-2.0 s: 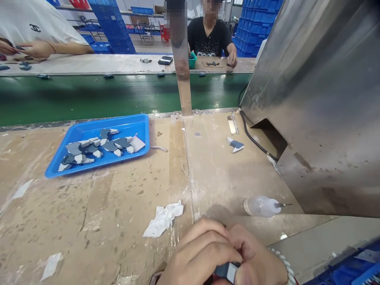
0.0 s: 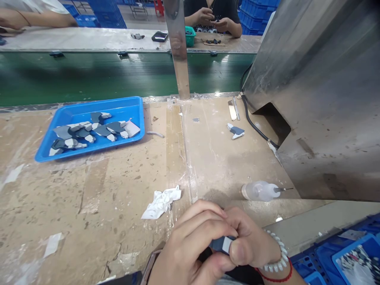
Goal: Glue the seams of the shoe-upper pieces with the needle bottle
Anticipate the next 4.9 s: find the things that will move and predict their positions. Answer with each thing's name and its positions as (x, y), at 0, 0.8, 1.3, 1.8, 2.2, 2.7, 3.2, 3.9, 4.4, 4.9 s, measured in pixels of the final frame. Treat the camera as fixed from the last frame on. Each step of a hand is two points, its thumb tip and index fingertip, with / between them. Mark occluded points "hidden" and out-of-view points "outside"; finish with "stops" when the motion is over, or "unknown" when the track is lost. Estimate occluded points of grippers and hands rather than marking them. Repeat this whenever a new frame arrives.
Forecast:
grey-blue and white shoe-shaped piece: (223, 245) (223, 246) (225, 247) (228, 251) (229, 255) stops
left hand: (243, 274)/(240, 241) (242, 275)/(240, 240) (244, 277)/(241, 243) (243, 283)/(241, 246) outside/(242, 250) (243, 284)/(242, 248) outside/(241, 246) outside/(240, 248) outside/(240, 247) outside/(242, 249)
right hand: (230, 264)/(237, 252) (231, 271)/(235, 258) (235, 269)/(235, 255) (236, 278)/(233, 257) outside/(227, 266) outside/(231, 266) outside/(231, 272) outside/(230, 268) outside/(231, 268) outside/(226, 267)

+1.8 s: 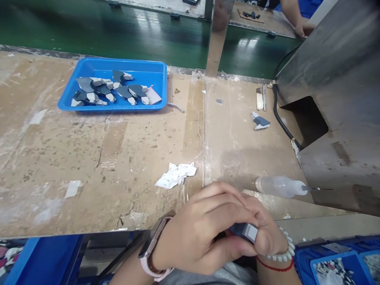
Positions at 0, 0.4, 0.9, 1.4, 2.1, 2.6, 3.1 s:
left hand: (268, 263)/(260, 229) (268, 268)/(260, 233) (267, 264)/(260, 231) (267, 266)/(260, 230) (268, 268)/(259, 231) (268, 266)/(259, 230) (269, 271)/(261, 232)
right hand: (255, 256)/(243, 238) (251, 264)/(237, 244) (246, 262)/(240, 245) (247, 269)/(241, 249) (240, 266)/(239, 246) (249, 265)/(242, 246) (248, 265)/(236, 244)

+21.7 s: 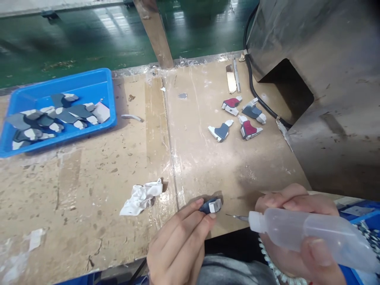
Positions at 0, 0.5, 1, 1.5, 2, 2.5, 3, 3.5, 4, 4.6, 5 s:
grey-blue and white shoe-shaped piece: (211, 206) (215, 205) (214, 198) (216, 203) (216, 205) (216, 205) (220, 209) (204, 212) (214, 222) (219, 215) (214, 210)
translucent needle-tip glue bottle: (313, 234) (309, 216) (296, 206) (317, 217) (299, 227) (289, 226) (305, 242) (319, 207) (311, 214) (304, 214) (304, 212)
left hand: (206, 225)/(218, 222) (205, 222)/(217, 215) (201, 214)/(215, 207) (200, 229)/(219, 220) (209, 230)/(223, 219) (210, 231)/(221, 220) (210, 238)/(224, 227) (200, 226)/(204, 230) (206, 239)/(215, 236) (220, 230)/(219, 235) (210, 222)/(212, 216)
right hand: (303, 237)/(292, 208) (313, 206)/(295, 191) (277, 200)/(294, 185) (308, 212)/(298, 198) (284, 223)/(284, 207) (286, 222)/(280, 206) (292, 231)/(287, 211) (334, 194)/(302, 190) (307, 194)/(292, 188) (281, 202)/(280, 191) (284, 206)/(281, 194)

